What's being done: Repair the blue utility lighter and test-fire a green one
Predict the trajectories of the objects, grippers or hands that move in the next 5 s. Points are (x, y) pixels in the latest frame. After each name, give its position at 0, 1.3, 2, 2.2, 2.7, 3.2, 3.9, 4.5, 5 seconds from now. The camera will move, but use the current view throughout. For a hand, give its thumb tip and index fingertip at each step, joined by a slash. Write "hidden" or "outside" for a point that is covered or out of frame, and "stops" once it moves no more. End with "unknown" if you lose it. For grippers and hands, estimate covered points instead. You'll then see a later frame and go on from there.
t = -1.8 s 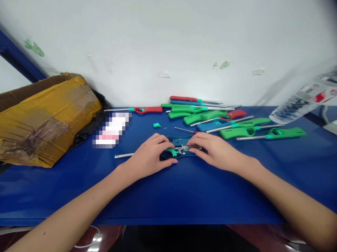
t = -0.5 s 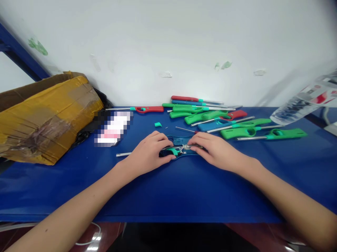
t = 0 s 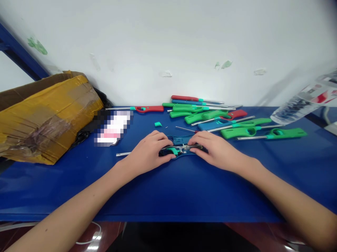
left hand: (174, 156)/(173, 147) (169, 152)/(168, 150) (169, 152)/(168, 150) (168, 152)/(169, 150) (168, 152)/(169, 150) (167, 150)/(166, 151) (167, 150)/(168, 150) (168, 150)/(169, 151) (176, 163)/(173, 148)

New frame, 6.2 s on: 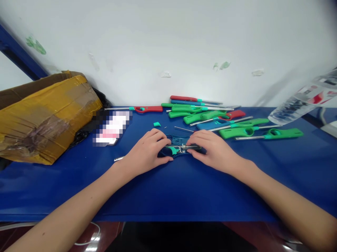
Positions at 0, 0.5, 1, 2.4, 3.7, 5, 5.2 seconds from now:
left hand: (172, 159)/(171, 146) (172, 159)/(171, 146) (173, 160)/(171, 147) (174, 162)/(172, 149) (156, 153)/(159, 152) (155, 150)/(158, 150) (154, 150)/(157, 150)

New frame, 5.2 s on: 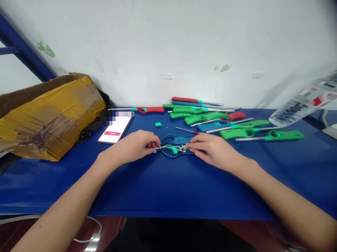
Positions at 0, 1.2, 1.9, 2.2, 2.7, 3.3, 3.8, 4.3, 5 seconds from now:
left hand: (156, 149)/(158, 149) (159, 151)/(168, 149) (160, 151)/(170, 151) (160, 152)/(170, 151) (160, 152)/(168, 153) (160, 152)/(165, 153) (161, 153)/(165, 153) (171, 160)/(174, 146) (171, 156)/(171, 148)
right hand: (193, 149)/(187, 149) (193, 148)/(187, 150) (193, 149)/(188, 149) (193, 150)/(188, 150) (191, 152)/(184, 148) (191, 153)/(187, 151) (190, 152)/(185, 151) (194, 151)/(191, 153) (195, 133)/(188, 129)

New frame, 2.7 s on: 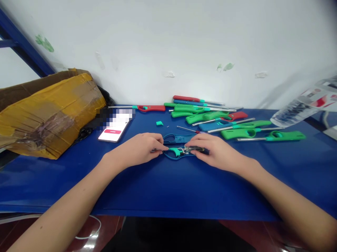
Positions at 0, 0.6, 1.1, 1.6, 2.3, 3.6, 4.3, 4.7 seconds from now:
left hand: (161, 151)/(169, 152) (161, 151)/(166, 152) (162, 152)/(166, 152) (172, 159)/(176, 145) (172, 155)/(172, 147) (166, 134)/(166, 132) (168, 136)/(168, 135) (169, 138)/(169, 135)
right hand: (193, 151)/(185, 148) (192, 153)/(188, 150) (192, 152)/(187, 150) (196, 150)/(193, 152) (196, 132)/(189, 128) (194, 133)/(191, 133) (193, 134)/(187, 136) (195, 137)/(186, 136)

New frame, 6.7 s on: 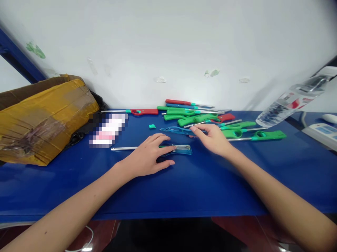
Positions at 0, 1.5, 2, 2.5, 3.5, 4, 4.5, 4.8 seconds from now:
blue lighter casing half: (178, 130) (171, 143) (171, 147) stops
left hand: (173, 162)/(177, 150) (159, 146)/(164, 142) (153, 151)/(160, 144) (152, 148)/(157, 146) (152, 148)/(157, 148) (152, 146)/(156, 148) (155, 148)/(160, 147) (163, 154)/(163, 145)
right hand: (191, 128)/(187, 133) (184, 143)/(180, 139) (182, 150)/(179, 143) (179, 153)/(178, 147) (179, 152)/(177, 145) (179, 152)/(177, 145) (179, 153)/(178, 147) (179, 153)/(178, 148)

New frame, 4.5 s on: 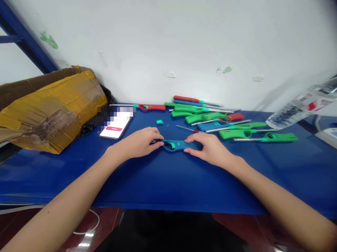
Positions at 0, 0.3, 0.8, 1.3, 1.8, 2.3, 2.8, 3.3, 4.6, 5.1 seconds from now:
blue utility lighter body: (177, 147) (178, 147) (178, 147) (180, 148) (180, 148) (181, 146) (182, 141) (184, 141) (180, 145) (178, 142)
blue lighter casing half: (179, 145) (179, 145) (180, 145) (182, 144) (181, 145) (182, 144) (184, 138) (186, 138) (181, 143) (179, 141)
left hand: (164, 143)/(168, 142) (171, 149)/(171, 141) (173, 151)/(174, 144) (172, 152)/(177, 144) (177, 151)/(179, 147) (177, 148)/(180, 142) (175, 143)/(177, 139) (177, 148)/(181, 134) (177, 148)/(181, 142) (171, 148)/(173, 138)
right hand: (187, 149)/(186, 143) (186, 149)/(186, 145) (189, 149)/(184, 144) (188, 149)/(186, 143) (186, 152)/(181, 145) (188, 150)/(184, 138) (192, 142)/(189, 137) (194, 132)/(192, 135) (187, 148)/(182, 143) (189, 145)/(187, 141)

